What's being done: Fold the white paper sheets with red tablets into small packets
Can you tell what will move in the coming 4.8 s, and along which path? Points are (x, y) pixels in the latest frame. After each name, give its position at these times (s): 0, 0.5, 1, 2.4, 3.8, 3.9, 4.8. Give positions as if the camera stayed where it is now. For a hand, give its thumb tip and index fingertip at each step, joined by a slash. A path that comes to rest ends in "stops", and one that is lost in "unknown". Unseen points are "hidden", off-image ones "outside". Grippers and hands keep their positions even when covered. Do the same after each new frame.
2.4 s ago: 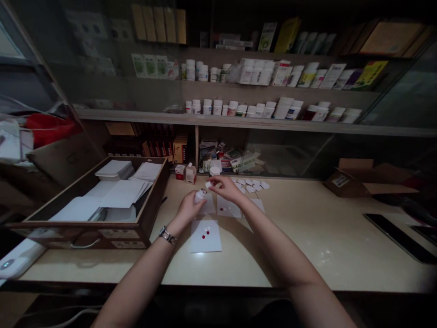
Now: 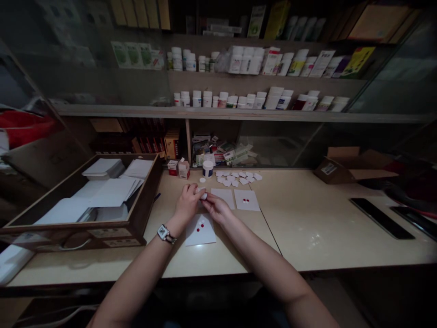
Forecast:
small white pill bottle: (202, 195) (200, 193) (190, 186) (191, 187) (193, 170) (193, 169) (194, 173)
left hand: (196, 198)/(206, 191) (201, 198)/(202, 187) (196, 187)/(190, 181) (196, 190)/(193, 183) (179, 192)/(186, 183) (180, 193)/(188, 185) (194, 259)/(201, 253)
right hand: (205, 197)/(206, 192) (214, 187)/(213, 181) (218, 195)/(212, 193) (191, 175)/(194, 177) (194, 169)/(193, 165) (195, 170)/(193, 164) (212, 246)/(207, 243)

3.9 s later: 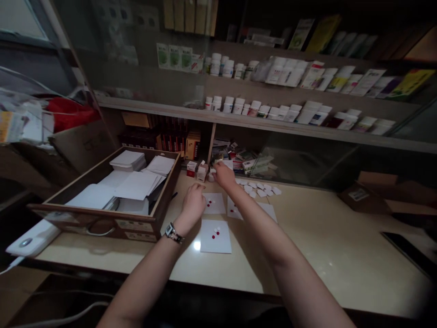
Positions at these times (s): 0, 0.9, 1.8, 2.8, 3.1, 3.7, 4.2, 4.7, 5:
white paper sheet with red tablets: (216, 236) (215, 245) (212, 245) (216, 246) (216, 244) (218, 241) (218, 238) stops
left hand: (199, 196)/(206, 189) (208, 268)/(215, 262) (207, 268)/(215, 260) (211, 271)/(211, 272) (214, 270)/(213, 273) (206, 251)/(214, 237) (207, 242)/(213, 231) (207, 239)/(212, 234) (215, 249)/(221, 241)
right hand: (214, 174)/(213, 168) (228, 258)/(222, 253) (220, 249)/(215, 251) (226, 262)/(222, 263) (226, 265)/(223, 263) (226, 256)/(225, 258) (227, 244)/(226, 249) (227, 242)/(225, 243) (226, 242)/(223, 243)

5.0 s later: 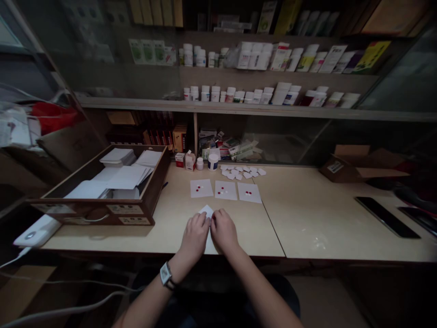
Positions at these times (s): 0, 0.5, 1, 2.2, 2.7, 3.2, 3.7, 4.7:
left hand: (204, 225)/(209, 218) (216, 239)/(214, 221) (212, 235)/(215, 222) (210, 241)/(204, 242) (207, 236)/(207, 236) (207, 237)/(207, 237) (209, 238)/(207, 241) (203, 223)/(203, 211)
right hand: (214, 218)/(212, 220) (218, 236)/(217, 225) (218, 244)/(215, 235) (217, 232)/(210, 230) (217, 231)/(210, 230) (217, 231)/(209, 229) (217, 231)/(210, 231) (209, 221)/(211, 223)

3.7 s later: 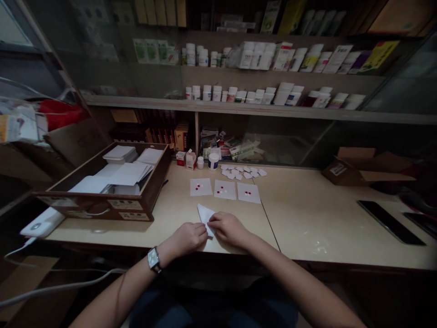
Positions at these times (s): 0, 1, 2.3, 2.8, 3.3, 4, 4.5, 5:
left hand: (207, 236)/(204, 239) (201, 221)/(202, 209) (202, 228)/(207, 218) (205, 221)/(204, 225) (202, 222)/(205, 222) (201, 222)/(205, 220) (202, 224)/(203, 222) (203, 225)/(201, 223)
right hand: (215, 229)/(208, 229) (208, 219)/(209, 222) (213, 241)/(209, 222) (212, 212)/(212, 213) (200, 209)/(200, 204) (200, 210)/(198, 205) (203, 214)/(201, 215) (205, 220)/(203, 221)

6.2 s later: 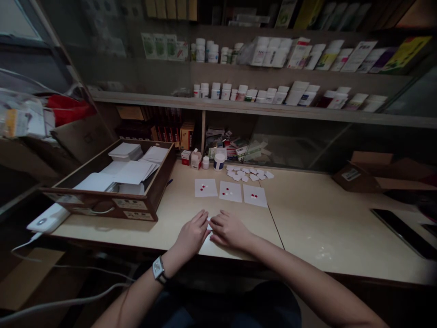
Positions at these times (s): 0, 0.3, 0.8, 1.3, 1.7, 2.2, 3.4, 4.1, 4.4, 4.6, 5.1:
left hand: (208, 229)/(212, 221) (211, 231)/(213, 224) (211, 230)/(212, 227) (214, 231)/(211, 228) (214, 231)/(215, 226) (212, 231)/(214, 224) (214, 245)/(214, 227) stops
right hand: (211, 236)/(208, 225) (214, 242)/(209, 225) (220, 221)/(216, 217) (217, 219)/(213, 216) (216, 219)/(215, 219) (214, 219)/(214, 219) (218, 224)/(221, 222) (217, 222)/(219, 222) (215, 221)/(215, 219) (215, 221)/(213, 223) (221, 223)/(224, 220)

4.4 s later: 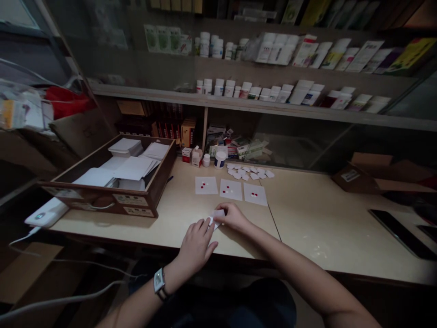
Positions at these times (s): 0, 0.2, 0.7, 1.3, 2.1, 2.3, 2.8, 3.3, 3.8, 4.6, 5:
white paper sheet with red tablets: (216, 219) (213, 225) (215, 218) (214, 219) (214, 223) (215, 224) (217, 225) (221, 226) (216, 224) (214, 228) (217, 225)
left hand: (214, 242)/(216, 225) (215, 241)/(216, 225) (214, 240)/(216, 225) (214, 242)/(215, 225) (215, 244)/(216, 224) (213, 246)/(217, 225) (214, 251)/(218, 225) (216, 251)/(220, 229) (225, 250)/(220, 229) (222, 248)/(220, 229) (218, 251)/(218, 233)
right hand: (215, 219)/(215, 216) (215, 219)/(213, 220) (221, 221)/(223, 218) (217, 218)/(213, 214) (218, 222)/(216, 225) (220, 222)/(216, 225) (223, 225)/(216, 226) (232, 232)/(224, 224) (222, 220)/(220, 216) (219, 224)/(216, 222) (218, 223)/(217, 221)

